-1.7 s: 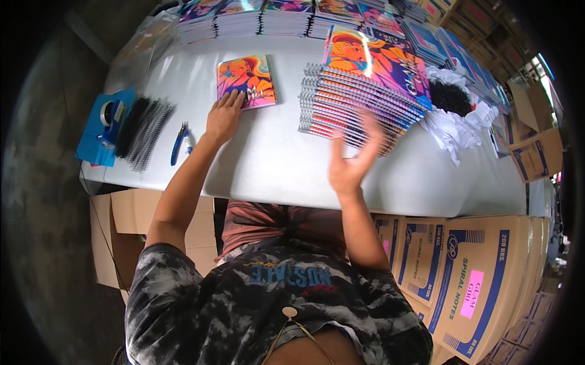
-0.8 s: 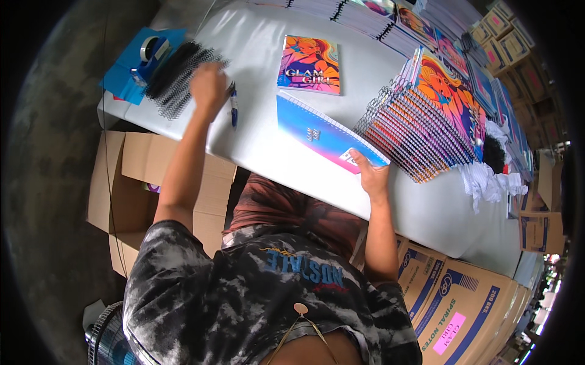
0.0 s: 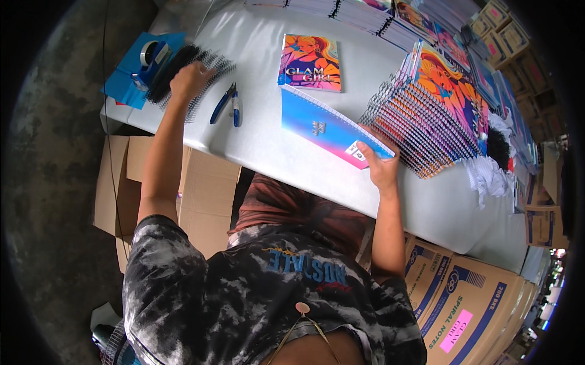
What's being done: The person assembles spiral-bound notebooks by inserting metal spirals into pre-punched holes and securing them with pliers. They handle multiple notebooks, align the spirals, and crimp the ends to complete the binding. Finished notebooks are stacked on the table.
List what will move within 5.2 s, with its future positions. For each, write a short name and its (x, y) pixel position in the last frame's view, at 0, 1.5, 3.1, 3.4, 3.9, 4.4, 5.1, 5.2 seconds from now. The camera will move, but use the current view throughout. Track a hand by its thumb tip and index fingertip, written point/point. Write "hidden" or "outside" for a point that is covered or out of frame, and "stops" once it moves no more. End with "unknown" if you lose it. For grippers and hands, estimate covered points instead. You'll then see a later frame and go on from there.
Glam Girl notebook: (331, 130) (330, 128) (300, 154) (298, 156) (291, 164) (287, 147) (297, 155) (280, 130)
black metal spiral coil: (203, 73) (263, 92) (245, 104) (255, 115) (258, 124) (266, 121) (274, 117) (274, 118)
left hand: (213, 73)/(202, 72) (271, 83)/(266, 99) (276, 164)/(251, 108) (286, 192)/(279, 135) (279, 167)/(234, 76) (297, 219)/(308, 175) (317, 197)/(323, 146) (314, 208)/(326, 156)
right hand: (359, 144)/(358, 128) (358, 142)/(358, 128) (331, 168)/(327, 151) (325, 167)/(321, 151) (317, 172)/(315, 154) (308, 167)/(312, 145) (296, 168)/(303, 141) (299, 169)/(303, 143)

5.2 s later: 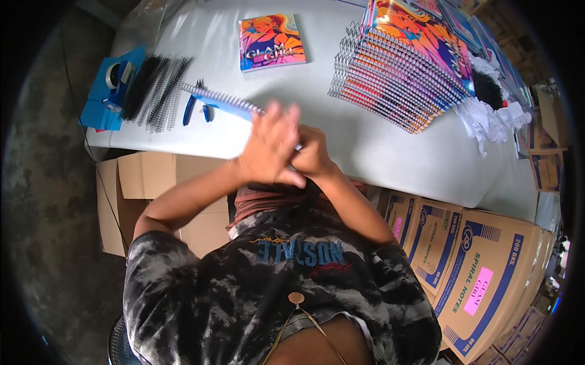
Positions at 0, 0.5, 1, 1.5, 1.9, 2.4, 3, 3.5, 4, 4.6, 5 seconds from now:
Glam Girl notebook: (247, 113) (267, 142) (331, 83) (421, 35) (414, 31) stops
Glam Girl notebook: (271, 41) (271, 41) (271, 41) (271, 41) (278, 34) (266, 38) (252, 67) (312, 117) stops
black metal spiral coil: (239, 103) (235, 78) (387, 58) (408, 56) (399, 49) (405, 53) stops
black metal spiral coil: hidden hidden hidden hidden hidden hidden hidden hidden (170, 91) (224, 99) (217, 93)
left hand: (301, 185)/(299, 128) (232, 87)/(238, 81) (311, 72)/(304, 44) (382, 12)/(369, 9) (305, 19)/(285, 12) (281, 45)/(268, 44) (257, 76)/(248, 64) (274, 122)/(276, 105) (182, 81)/(171, 76) (235, 87)/(238, 100) (233, 76)/(235, 83)
right hand: (275, 148)/(272, 121) (255, 87)/(261, 93) (364, 67)/(394, 51) (475, 78)/(469, 69) (471, 75)/(464, 68) (294, 80)/(298, 40) (282, 97)/(277, 74) (339, 124)/(341, 115) (338, 130)/(337, 118) (342, 121)/(340, 105) (342, 124)/(338, 110)

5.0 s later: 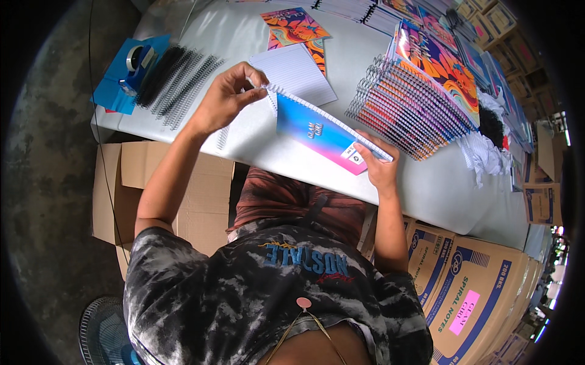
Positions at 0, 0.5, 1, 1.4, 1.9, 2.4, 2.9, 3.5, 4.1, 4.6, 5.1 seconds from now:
Glam Girl notebook: (327, 132) (323, 143) (306, 155) (297, 158) (292, 150) (300, 151) (291, 161) (300, 133) (292, 132) (464, 58) (439, 69)
black metal spiral coil: (245, 96) (250, 89) (246, 101) (248, 116) (256, 118) (258, 112) (254, 111) (291, 94) (317, 109) (443, 79) (426, 84)
left hand: (265, 82)/(263, 89) (276, 105)/(282, 80) (288, 188)/(280, 126) (283, 186)/(271, 127) (284, 203)/(287, 145) (299, 205)/(302, 152) (307, 186)/(288, 114) (317, 183)/(300, 117) (276, 97)/(274, 92) (422, 27)/(402, 10) (396, 38)/(385, 43)
right hand: (357, 145)/(355, 131) (353, 156)/(347, 140) (331, 166)/(329, 151) (321, 174)/(321, 157) (318, 164)/(318, 149) (308, 163)/(311, 141) (298, 162)/(299, 138) (287, 167)/(307, 109) (291, 109)/(302, 98) (488, 111)/(501, 116) (484, 114)/(478, 109)

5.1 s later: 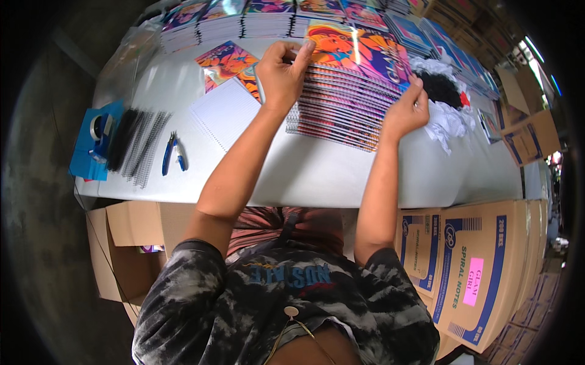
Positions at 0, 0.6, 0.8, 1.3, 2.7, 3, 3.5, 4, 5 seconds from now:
notebook with white lined pages: (227, 111) (234, 113) (230, 116) (235, 163) (252, 146) (248, 146) (250, 141) (252, 141) (238, 169)
colorful Glam Girl cover sheet: (227, 59) (228, 61) (226, 61) (217, 121) hidden hidden hidden hidden hidden
black metal spiral coil: hidden hidden hidden hidden hidden (147, 137) (187, 131) (185, 128) (182, 137)
left hand: (302, 43)/(296, 52) (230, 69)/(201, 74) (224, 68)/(201, 76) (193, 99)/(199, 94) (181, 136)/(182, 125) (153, 125)/(147, 127) (196, 122)/(197, 132) (192, 115)/(194, 134) (224, 159)/(175, 119)
right hand: (418, 80)/(412, 77) (235, 162)/(237, 131) (232, 166)/(235, 133) (246, 214)/(244, 171) (287, 141)/(287, 134) (285, 141)/(279, 126) (286, 140)/(283, 127) (288, 142)/(285, 129) (279, 172)/(268, 158)

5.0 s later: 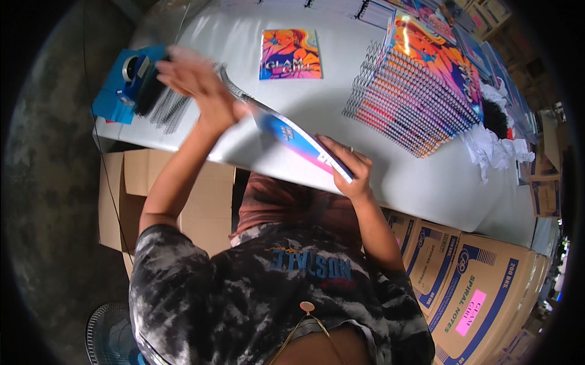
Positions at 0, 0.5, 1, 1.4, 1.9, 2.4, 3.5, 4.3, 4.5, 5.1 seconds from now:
notebook with white lined pages: (302, 142) (297, 152) (289, 142) (293, 150) (282, 123) (269, 135) (391, 61) (440, 60) stops
colorful Glam Girl cover sheet: hidden hidden hidden hidden hidden hidden (391, 61) (440, 60) stops
Glam Girl notebook: (291, 55) (291, 55) (291, 55) (291, 55) (291, 55) (291, 55) (291, 55) (291, 55) (280, 62) (291, 154)
black metal spiral coil: (236, 92) (251, 118) (259, 110) (264, 118) (279, 116) (281, 104) (452, 51) (419, 76) (427, 80) (427, 80)
left hand: (275, 127)/(233, 70) (279, 187)/(278, 147) (292, 186)/(286, 130) (298, 196)/(299, 139) (299, 212)/(317, 161) (276, 142)/(267, 102) (373, 23)/outside outside/(343, 9) (292, 37)/(288, 23) (277, 141)/(280, 104)
right hand: (330, 154)/(325, 137) (321, 165)/(319, 145) (316, 157)/(316, 135) (309, 159)/(308, 138) (301, 154)/(306, 124) (266, 172)/(281, 96) (508, 121)/(528, 108) (484, 105)/(484, 109) (405, 143)/(423, 135) (290, 181)/(288, 168)

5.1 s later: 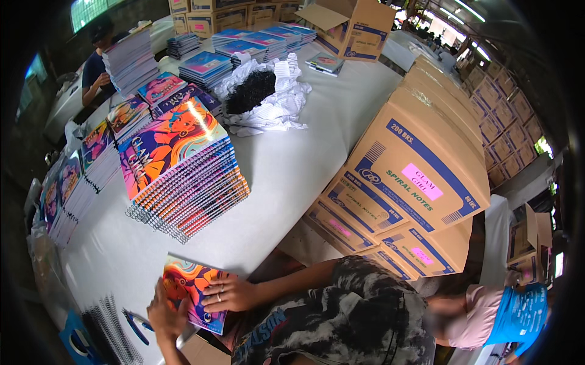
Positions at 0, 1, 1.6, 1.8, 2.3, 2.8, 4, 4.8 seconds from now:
Glam Girl notebook: (197, 292) (190, 262) (177, 256) (176, 259) (180, 265) (191, 286) (191, 303) (169, 302)
black metal spiral coil: hidden (108, 308) (131, 298) (128, 297) (124, 300) (128, 311) (160, 317) (155, 305)
left hand: (180, 298)/(155, 276) (111, 324)/(110, 327) (128, 290)/(139, 295) (124, 286)/(138, 295) (136, 292)/(127, 284) (170, 307)/(112, 309) (203, 308)/(153, 289) (244, 319)/(206, 297)
right hand: (214, 307)/(203, 305) (196, 272)/(181, 267) (191, 248)/(179, 241) (191, 252)/(178, 246) (194, 256)/(180, 254) (205, 275)/(187, 275) (198, 302)/(179, 299) (194, 307)/(171, 295)

